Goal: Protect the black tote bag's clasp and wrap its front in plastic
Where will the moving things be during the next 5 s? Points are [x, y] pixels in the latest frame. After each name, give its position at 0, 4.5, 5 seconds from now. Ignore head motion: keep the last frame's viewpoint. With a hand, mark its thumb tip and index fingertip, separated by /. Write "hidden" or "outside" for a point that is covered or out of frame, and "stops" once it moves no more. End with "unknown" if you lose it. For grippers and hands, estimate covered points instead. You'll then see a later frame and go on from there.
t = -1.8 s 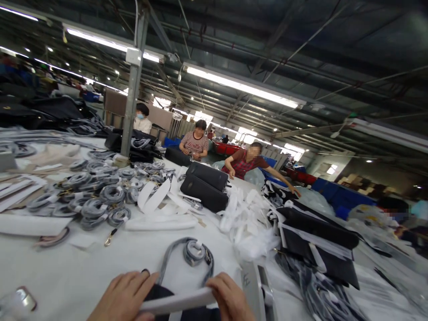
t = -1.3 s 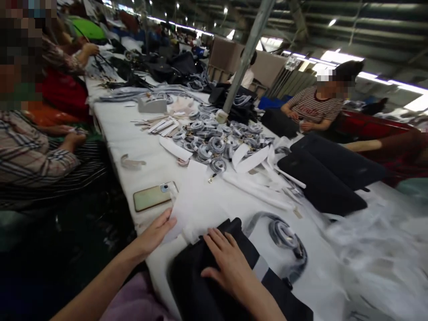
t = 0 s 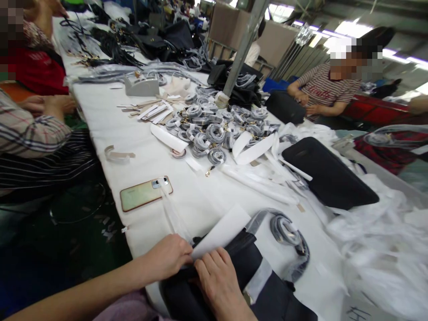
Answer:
black tote bag: [242, 287] hidden outside
white protective paper strip: [219, 234] [219, 252] [219, 252]

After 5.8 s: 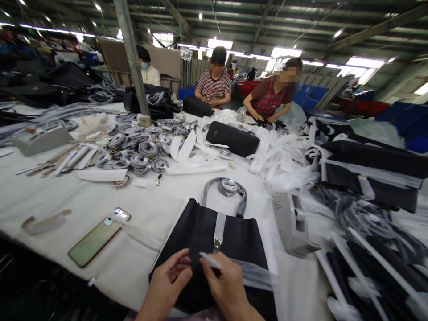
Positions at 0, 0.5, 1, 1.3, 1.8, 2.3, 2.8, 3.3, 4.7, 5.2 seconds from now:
translucent plastic wrap strip: [246, 273] [225, 276] [219, 270] [223, 268] [227, 267] [225, 264] [219, 261] [219, 262] [133, 218] [135, 226]
left hand: [188, 269]/[187, 250] [203, 265]/[196, 252] [190, 250]/[189, 260] [182, 253]/[182, 256] [173, 244]/[174, 249] [171, 241]/[171, 247] [168, 241]/[171, 245] [167, 240]/[169, 244] [106, 182]/[114, 191] [118, 215]/[135, 211]
right hand: [205, 260]/[202, 263] [217, 294]/[206, 281] [255, 296]/[252, 282] [206, 271]/[202, 268] [189, 257]/[180, 252] [188, 256]/[176, 250] [182, 262]/[170, 250] [182, 263]/[169, 249] unknown

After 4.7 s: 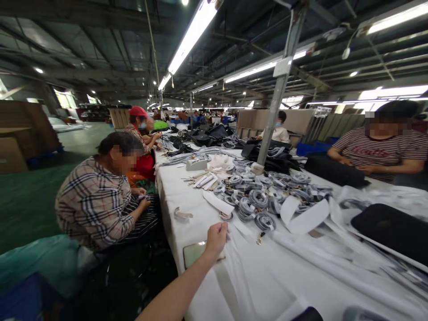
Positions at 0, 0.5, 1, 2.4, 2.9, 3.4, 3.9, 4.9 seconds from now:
translucent plastic wrap strip: [234, 272] [235, 284] outside outside outside outside outside outside
left hand: [227, 220]/[228, 231] [227, 257]/[237, 265] [256, 298]/[262, 301] outside outside outside outside outside

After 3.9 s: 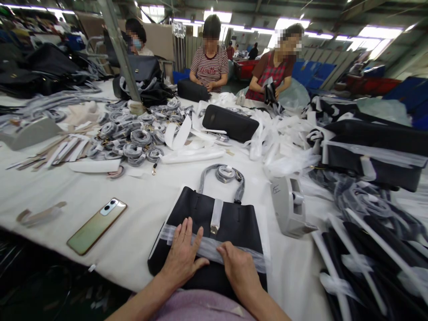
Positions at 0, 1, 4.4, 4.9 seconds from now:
left hand: [204, 255]/[203, 228] [215, 271]/[221, 249] [218, 274]/[223, 253] [214, 269]/[223, 253]
right hand: [221, 245]/[221, 255] [235, 247]/[229, 237] [313, 247]/[313, 257] [309, 244]/[310, 257]

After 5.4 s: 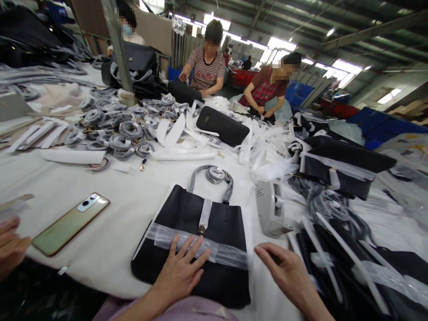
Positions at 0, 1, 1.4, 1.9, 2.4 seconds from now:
translucent plastic wrap strip: [202, 248] [197, 238] [202, 246] [200, 247] [197, 245]
right hand: [259, 249]/[259, 258] [212, 244]/[220, 257] [215, 245]/[220, 259] [223, 251]/[223, 263] [228, 253]/[224, 237]

